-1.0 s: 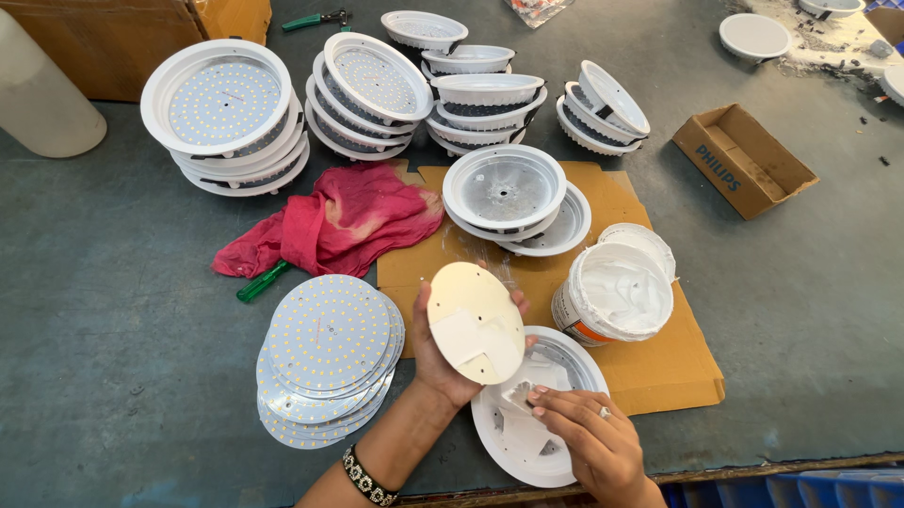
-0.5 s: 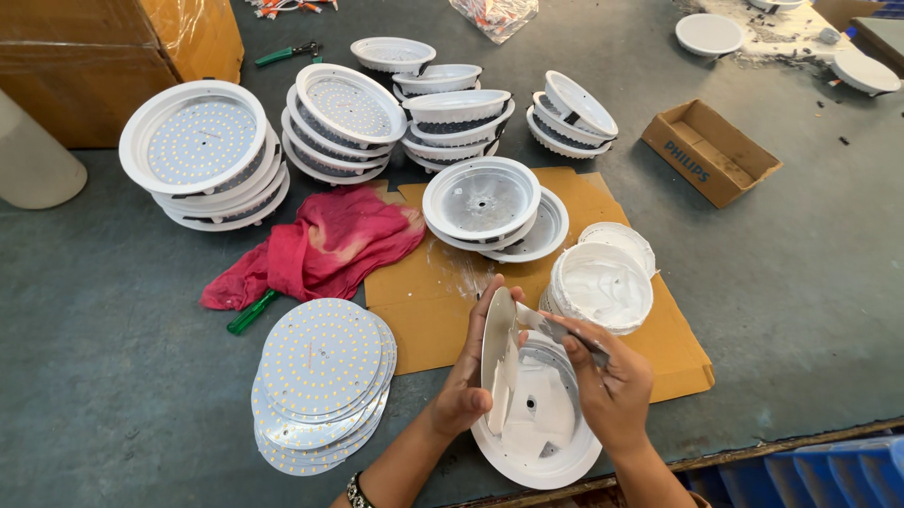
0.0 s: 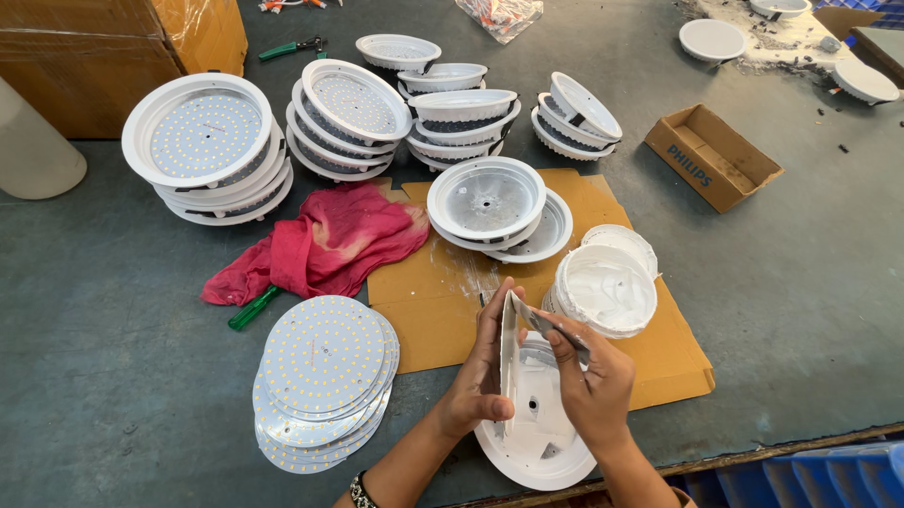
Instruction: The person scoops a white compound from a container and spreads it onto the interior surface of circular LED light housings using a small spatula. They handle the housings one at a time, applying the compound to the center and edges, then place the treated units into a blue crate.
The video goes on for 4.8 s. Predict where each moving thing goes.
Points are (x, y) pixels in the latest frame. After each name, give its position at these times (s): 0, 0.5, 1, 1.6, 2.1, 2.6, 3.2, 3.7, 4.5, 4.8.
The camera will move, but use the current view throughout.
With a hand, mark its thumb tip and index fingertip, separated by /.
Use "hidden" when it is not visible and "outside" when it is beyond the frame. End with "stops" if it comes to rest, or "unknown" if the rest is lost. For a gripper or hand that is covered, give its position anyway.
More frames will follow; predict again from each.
round LED circuit board: (507, 361) (507, 356) (492, 342) (504, 348) (491, 335) (491, 345) (501, 351) (497, 342) (480, 331) (493, 344)
small metal spatula: (552, 330) (541, 350) (557, 357) (546, 333) (523, 368) (527, 345) (542, 328) (508, 352) (520, 401) (550, 349)
left hand: (505, 413)/(504, 284) (511, 401)/(494, 280) (471, 363)/(483, 271) (484, 377)/(497, 273) (484, 362)/(477, 262) (473, 379)/(489, 270) (492, 386)/(497, 274) (471, 357)/(492, 269) (438, 331)/(475, 262) (446, 340)/(500, 273)
right hand: (550, 331)/(545, 310) (540, 349)/(537, 331) (564, 365)/(564, 343) (540, 334)/(538, 309) (510, 368)/(507, 343) (529, 349)/(526, 328) (540, 332)/(541, 311) (519, 370)/(517, 351) (545, 420)/(540, 402) (555, 359)/(548, 336)

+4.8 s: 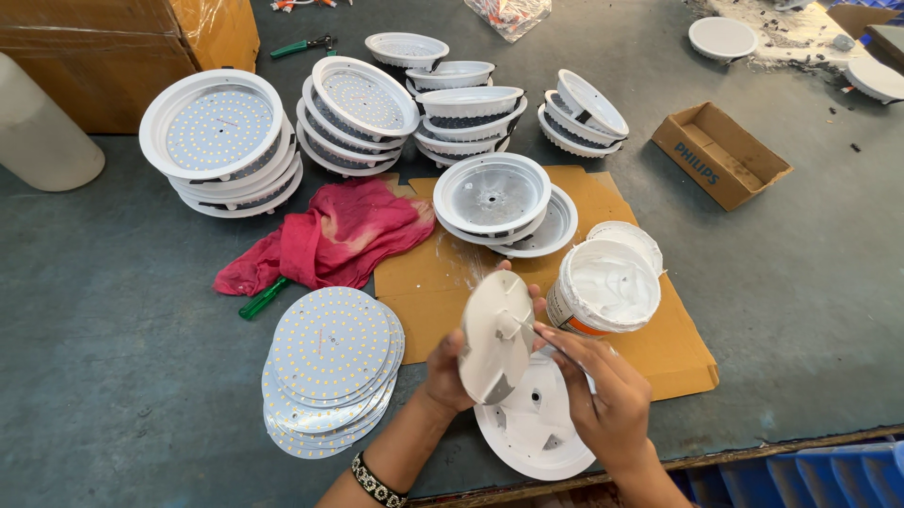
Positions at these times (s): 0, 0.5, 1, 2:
round LED circuit board: (497, 337) (490, 333) (489, 338) (526, 373)
small metal spatula: (554, 343) (500, 368) (536, 328) (661, 419)
left hand: (450, 332)/(505, 268) (448, 329)/(490, 264) (441, 332)/(499, 267) (545, 436)/(552, 308)
right hand: (558, 353)/(551, 330) (512, 389)/(507, 370) (544, 338)/(534, 315) (664, 424)/(664, 402)

